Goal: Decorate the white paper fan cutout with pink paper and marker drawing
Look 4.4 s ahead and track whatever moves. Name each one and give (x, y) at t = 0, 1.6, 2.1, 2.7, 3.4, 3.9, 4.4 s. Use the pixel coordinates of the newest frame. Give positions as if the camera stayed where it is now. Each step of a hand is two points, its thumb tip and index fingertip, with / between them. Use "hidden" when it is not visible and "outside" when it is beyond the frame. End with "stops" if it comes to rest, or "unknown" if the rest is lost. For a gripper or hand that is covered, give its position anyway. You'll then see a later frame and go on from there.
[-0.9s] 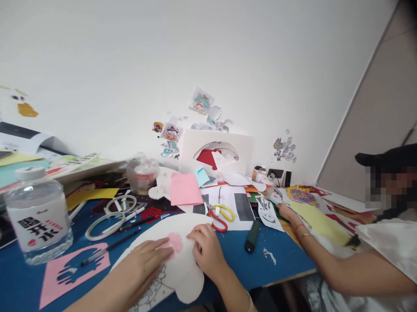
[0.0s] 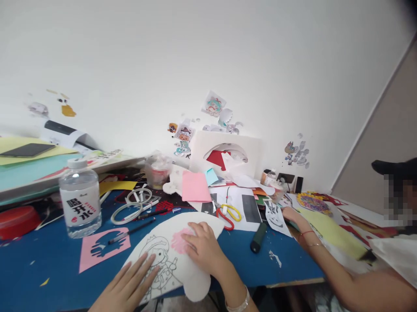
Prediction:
white tape roll: (126, 213) (126, 213) (126, 213) (128, 212) (165, 196) stops
right hand: (187, 247)/(181, 236) (191, 286)/(188, 266) (191, 283)/(189, 265) (190, 284)/(188, 267) (168, 196)/(164, 189) (169, 199)/(166, 191) (171, 200)/(169, 192)

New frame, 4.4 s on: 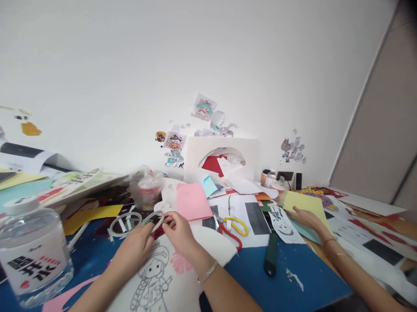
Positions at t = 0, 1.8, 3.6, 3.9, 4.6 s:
pink paper sheet: hidden hidden (293, 146) (276, 156) (364, 232)
orange paper sheet: (263, 197) hidden (299, 151) (275, 140) (331, 208)

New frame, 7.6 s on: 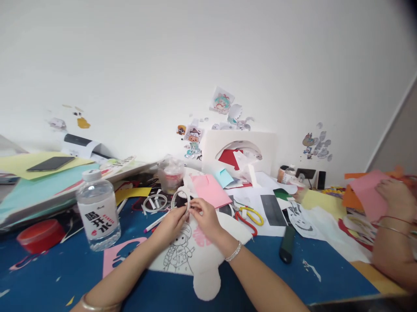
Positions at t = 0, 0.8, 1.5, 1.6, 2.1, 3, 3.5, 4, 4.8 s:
white tape roll: (181, 200) (179, 202) (177, 207) (176, 207) (158, 204) (153, 205) stops
left hand: (189, 213)/(190, 219) (188, 213)/(188, 220) (183, 214)/(182, 222) (183, 213)/(182, 222) (171, 208)/(171, 212) (181, 204)/(179, 212) (185, 209)/(185, 215) (186, 211)/(187, 218) (185, 214)/(184, 221)

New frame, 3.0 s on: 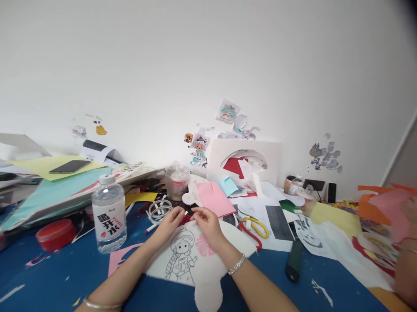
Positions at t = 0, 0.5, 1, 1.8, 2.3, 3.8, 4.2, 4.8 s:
left hand: (186, 210)/(183, 218) (190, 216)/(189, 222) (191, 218)/(191, 225) (190, 221)/(188, 228) (189, 220)/(188, 227) (191, 220)/(194, 222) (189, 220)/(188, 228) (187, 216)/(189, 218)
right hand: (195, 216)/(190, 211) (192, 218)/(190, 217) (193, 219)/(190, 219) (200, 217)/(195, 217) (197, 214)/(194, 215) (195, 219)/(190, 218) stops

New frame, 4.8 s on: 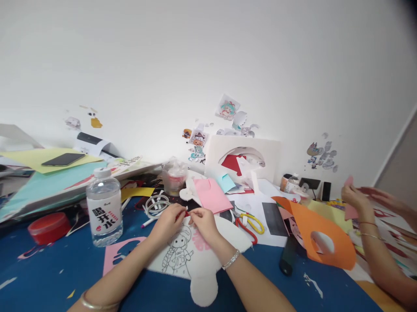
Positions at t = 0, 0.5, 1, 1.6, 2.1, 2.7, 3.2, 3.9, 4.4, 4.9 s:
left hand: (184, 211)/(186, 213) (167, 206)/(169, 207) (187, 214)/(188, 218) (186, 212)/(184, 219) (186, 212)/(188, 215) (184, 211)/(186, 215) (190, 213)/(188, 220) (189, 212)/(187, 217) (182, 212)/(180, 219) (180, 215)/(179, 223)
right hand: (191, 214)/(187, 215) (191, 214)/(187, 215) (190, 216)/(186, 218) (191, 215)/(185, 214) (190, 215)/(185, 208) (189, 218)/(184, 208) (191, 213)/(190, 215) (212, 200)/(214, 201) (212, 207)/(214, 204) (211, 210)/(212, 204)

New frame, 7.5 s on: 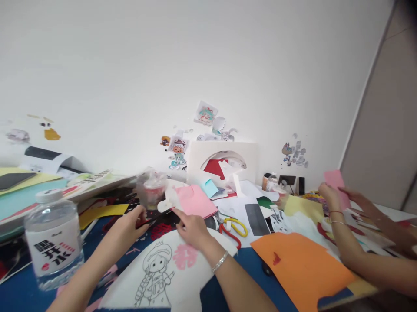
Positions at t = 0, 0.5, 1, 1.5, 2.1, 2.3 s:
folded pink paper: (195, 201) (194, 202) (196, 199) (198, 219) stops
red and black pen: hidden (214, 211) (225, 208) (216, 220) (215, 225) (213, 227)
left hand: (151, 224)/(144, 222) (189, 208)/(187, 208) (190, 211)/(189, 203) (191, 246)/(196, 234) (190, 246)/(195, 232) (191, 246)/(195, 230)
right hand: (181, 222)/(176, 209) (213, 207)/(209, 208) (216, 197)/(210, 201) (203, 231)/(208, 233) (201, 233)/(207, 236) (200, 236)/(206, 238)

